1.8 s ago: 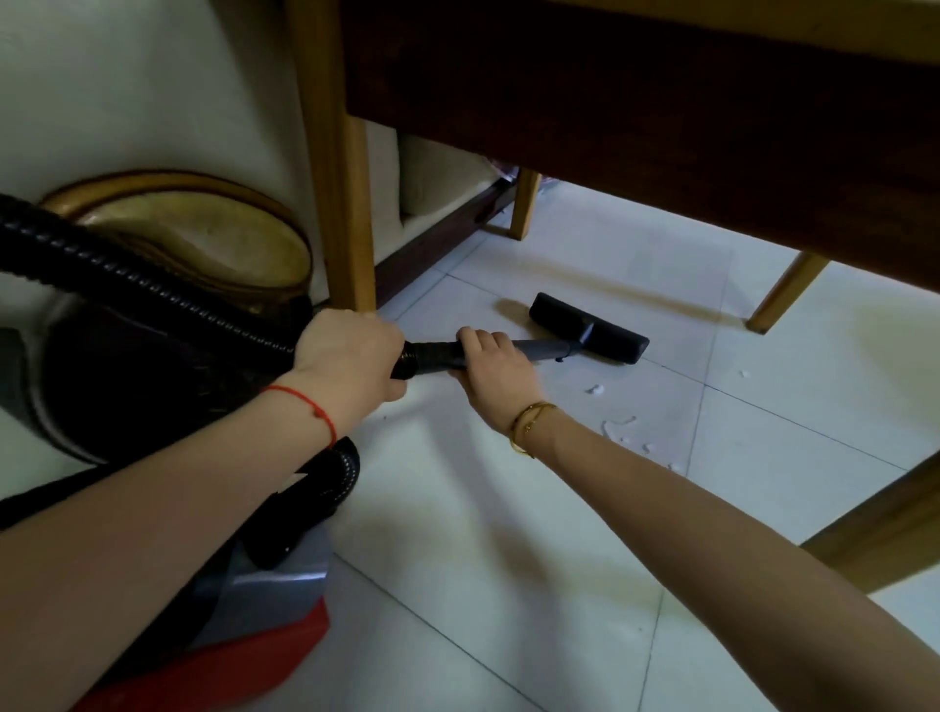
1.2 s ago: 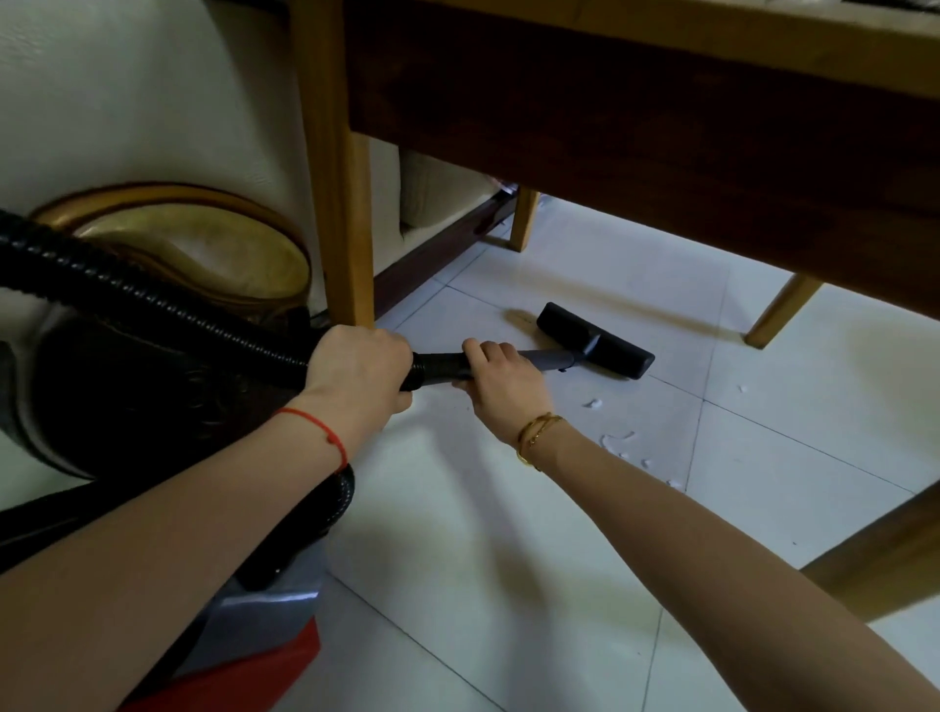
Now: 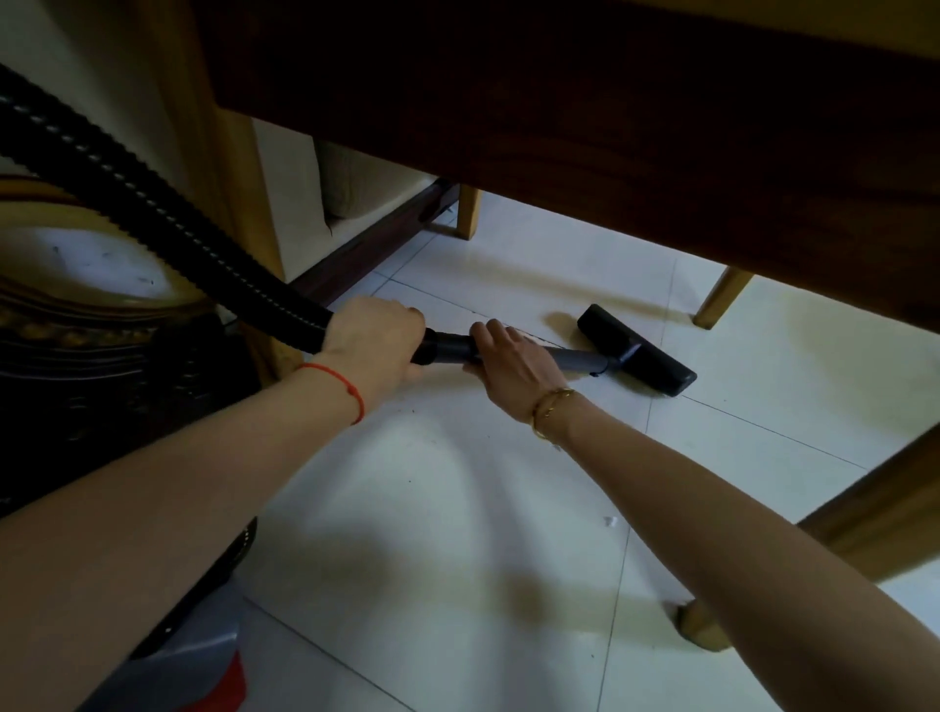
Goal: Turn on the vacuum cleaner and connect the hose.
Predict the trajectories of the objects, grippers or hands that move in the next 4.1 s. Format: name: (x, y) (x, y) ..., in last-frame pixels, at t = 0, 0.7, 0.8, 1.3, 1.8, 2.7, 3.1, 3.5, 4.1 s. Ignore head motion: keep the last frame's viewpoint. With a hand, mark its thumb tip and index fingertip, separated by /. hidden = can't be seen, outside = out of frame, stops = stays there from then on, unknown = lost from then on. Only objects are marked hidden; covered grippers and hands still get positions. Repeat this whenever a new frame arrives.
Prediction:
black vacuum hose with wand and floor nozzle: (455, 348) (480, 344) (511, 347) (564, 369) (435, 372) (331, 379) (434, 339) (495, 332) (429, 357)
left hand: (416, 347)/(403, 323) (432, 327)/(434, 309) (464, 332)/(465, 314) (521, 363)/(522, 345) (399, 378)/(389, 350) (281, 414)/(259, 385) (405, 350)/(392, 325) (470, 341)/(458, 326) (401, 366)/(387, 336)
right hand: (464, 359)/(474, 336) (490, 356)/(507, 330) (518, 359)/(535, 335) (573, 378)/(584, 359) (454, 380)/(454, 355) (366, 385)/(362, 361) (439, 354)/(440, 318) (496, 340)/(498, 323) (440, 368)/(446, 350)

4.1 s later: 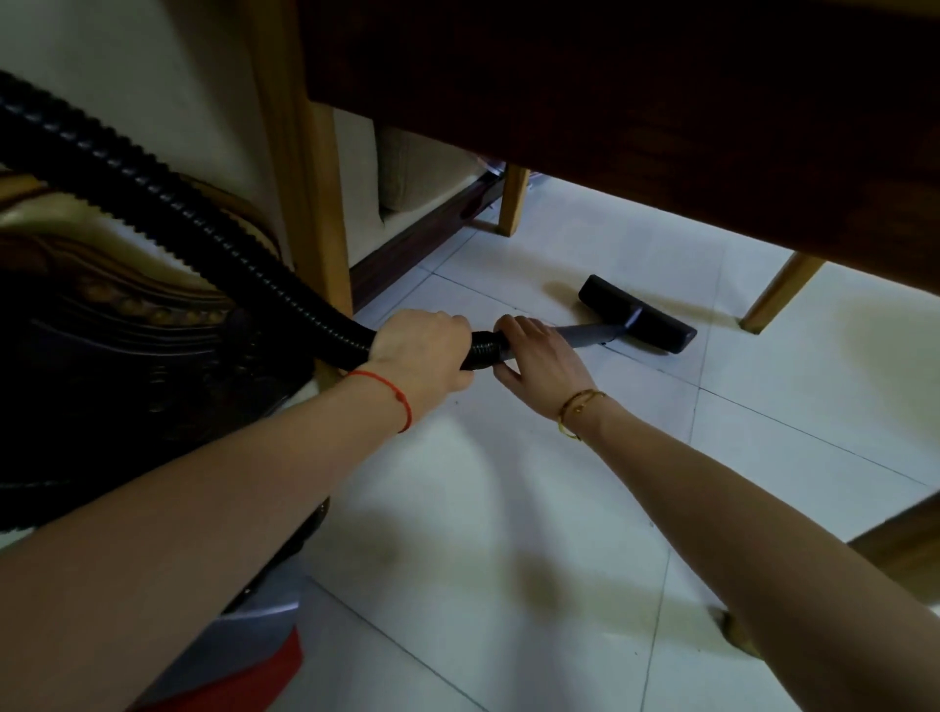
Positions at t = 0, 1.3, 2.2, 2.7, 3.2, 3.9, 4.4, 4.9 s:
black vacuum hose with wand and floor nozzle: (489, 348) (631, 369) (421, 375) (413, 377) (528, 335) (513, 331) (377, 364) (422, 326)
left hand: (465, 355)/(452, 325) (617, 374)/(597, 350) (401, 385)/(385, 351) (390, 387)/(370, 351) (510, 335)/(499, 313) (496, 335)/(483, 316) (357, 376)/(330, 347) (396, 332)/(382, 312)
right hand: (497, 360)/(503, 342) (632, 372)/(638, 350) (438, 380)/(435, 354) (424, 386)/(421, 370) (529, 346)/(521, 332) (515, 341)/(501, 324) (388, 374)/(373, 352) (426, 339)/(417, 321)

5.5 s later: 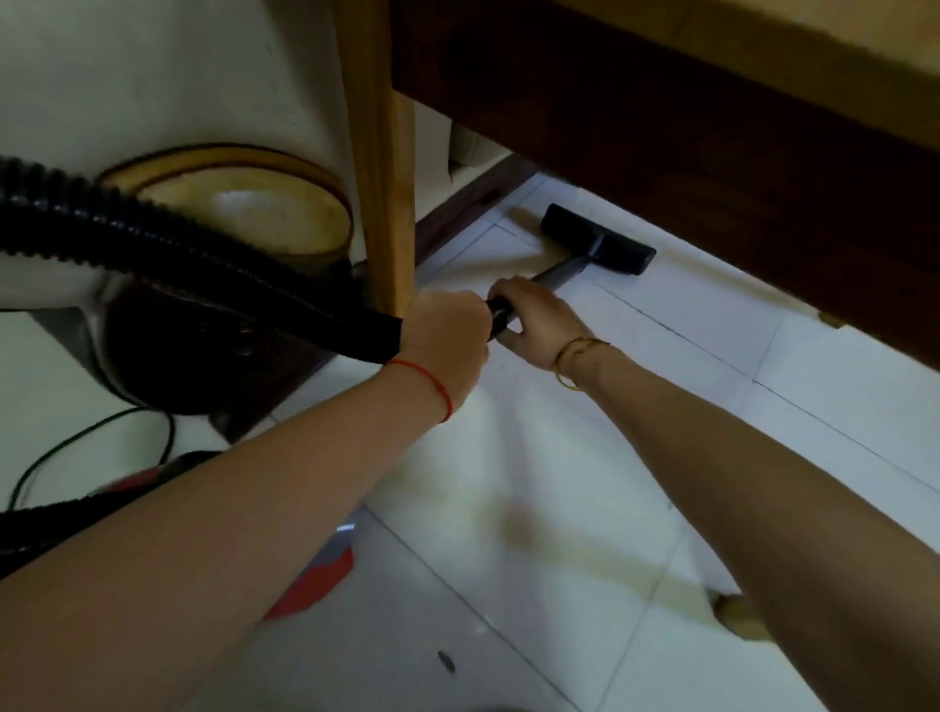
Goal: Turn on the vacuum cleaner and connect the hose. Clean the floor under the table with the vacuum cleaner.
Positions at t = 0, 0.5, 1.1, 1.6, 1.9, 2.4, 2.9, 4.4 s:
black vacuum hose with wand and floor nozzle: (498, 313) (387, 389) outside (316, 632) (438, 467) outside hidden hidden
red and gray vacuum canister: (301, 565) (301, 565) (301, 565) (301, 565) (301, 565) (301, 565) (90, 588) (158, 604)
left hand: (487, 326)/(466, 305) (334, 409)/(310, 362) unknown
right hand: (498, 330)/(494, 312) (398, 426)/(389, 386) outside/(71, 656) (340, 627)/(341, 544) (443, 509)/(424, 456) (17, 706)/(42, 637) unknown

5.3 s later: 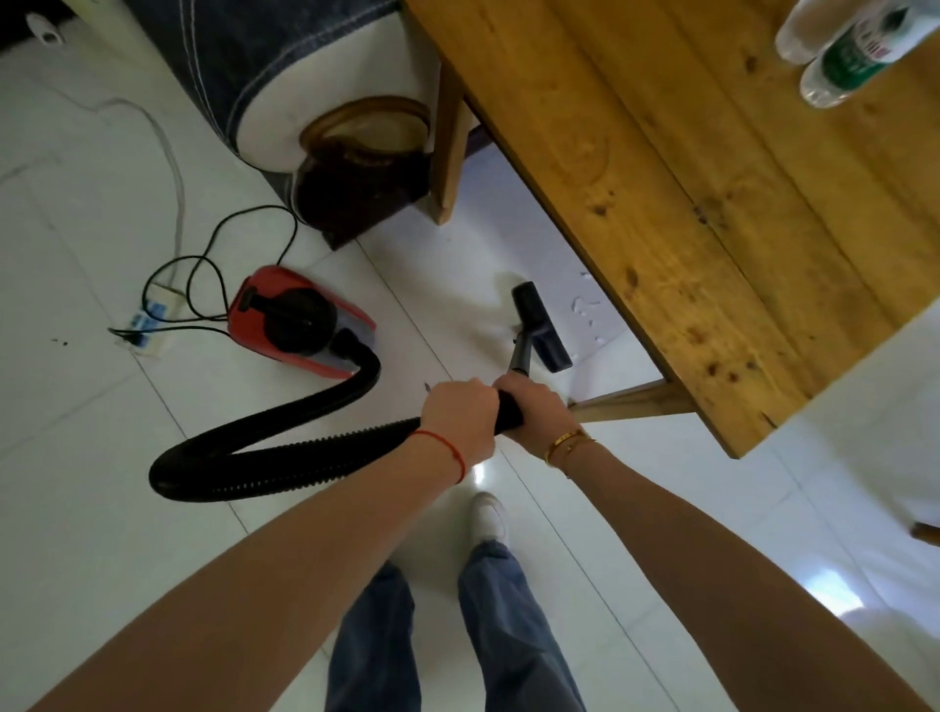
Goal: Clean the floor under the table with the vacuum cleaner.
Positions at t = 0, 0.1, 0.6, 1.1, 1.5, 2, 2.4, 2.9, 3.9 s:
black vacuum hose with wand and floor nozzle: (507, 410) (526, 411) (461, 453) (370, 545) (442, 517) (545, 446) (527, 458) (425, 579) outside
left hand: (480, 416)/(479, 402) (499, 421)/(498, 407) (432, 464)/(433, 453) (339, 571)/(335, 556) (414, 540)/(414, 526) (524, 461)/(524, 448) (507, 477)/(505, 462) (401, 615)/(398, 598) outside
right hand: (493, 417)/(494, 404) (511, 420)/(512, 406) (449, 466)/(449, 445) (362, 550)/(361, 528) (437, 518)/(434, 499) (534, 451)/(532, 437) (516, 468)/(512, 449) (420, 581)/(417, 561) outside

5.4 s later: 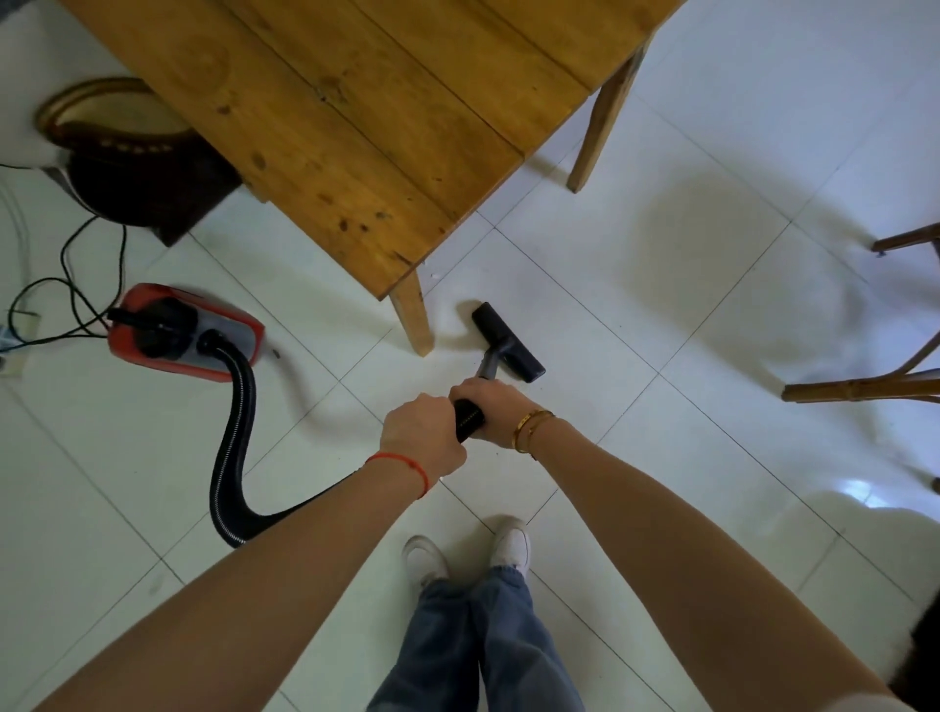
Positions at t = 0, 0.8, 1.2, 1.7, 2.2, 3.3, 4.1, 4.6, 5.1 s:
black vacuum hose with wand and floor nozzle: (466, 417) (520, 365) (605, 256) (605, 263) (582, 406) (585, 219) (596, 346) (591, 342) (538, 248)
red and gray vacuum canister: (184, 332) (208, 327) (208, 327) (208, 327) (208, 327) (340, 269) (232, 344) stops
left hand: (451, 435)/(446, 425) (512, 382)/(504, 375) (602, 266)/(592, 260) (605, 273)/(593, 266) (592, 431)/(581, 425) (594, 234)/(581, 235) (616, 365)/(607, 366) (611, 363)/(603, 364) (548, 267)/(540, 266)
right hand: (463, 426)/(457, 412) (517, 372)/(507, 362) (597, 272)/(587, 263) (600, 281)/(585, 273) (579, 417)/(562, 412) (583, 228)/(575, 229) (594, 353)/(579, 355) (589, 346)/(575, 350) (534, 262)/(530, 258)

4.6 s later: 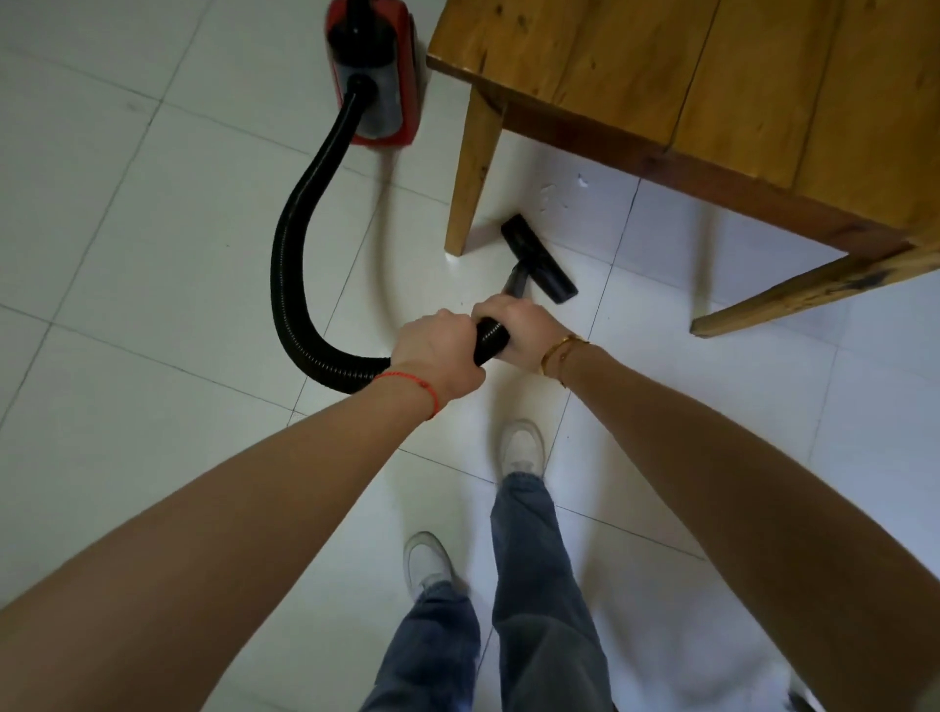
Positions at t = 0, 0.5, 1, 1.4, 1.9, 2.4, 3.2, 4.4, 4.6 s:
black vacuum hose with wand and floor nozzle: (489, 338) (575, 241) (505, 304) (508, 304) (588, 271) (563, 283) (536, 304) (510, 311) (503, 305)
left hand: (468, 357)/(463, 348) (554, 251)/(552, 246) (484, 320)/(482, 312) (486, 314)/(487, 309) (567, 278)/(572, 267) (543, 293)/(546, 284) (516, 311)/(520, 304) (492, 323)/(496, 312) (485, 318)/(488, 310)
right hand: (490, 349)/(479, 336) (561, 254)/(563, 248) (508, 316)/(506, 290) (510, 308)/(517, 293) (587, 272)/(599, 263) (563, 283)/(574, 271) (539, 302)/(550, 292) (508, 311)/(509, 294) (501, 307)/(500, 290)

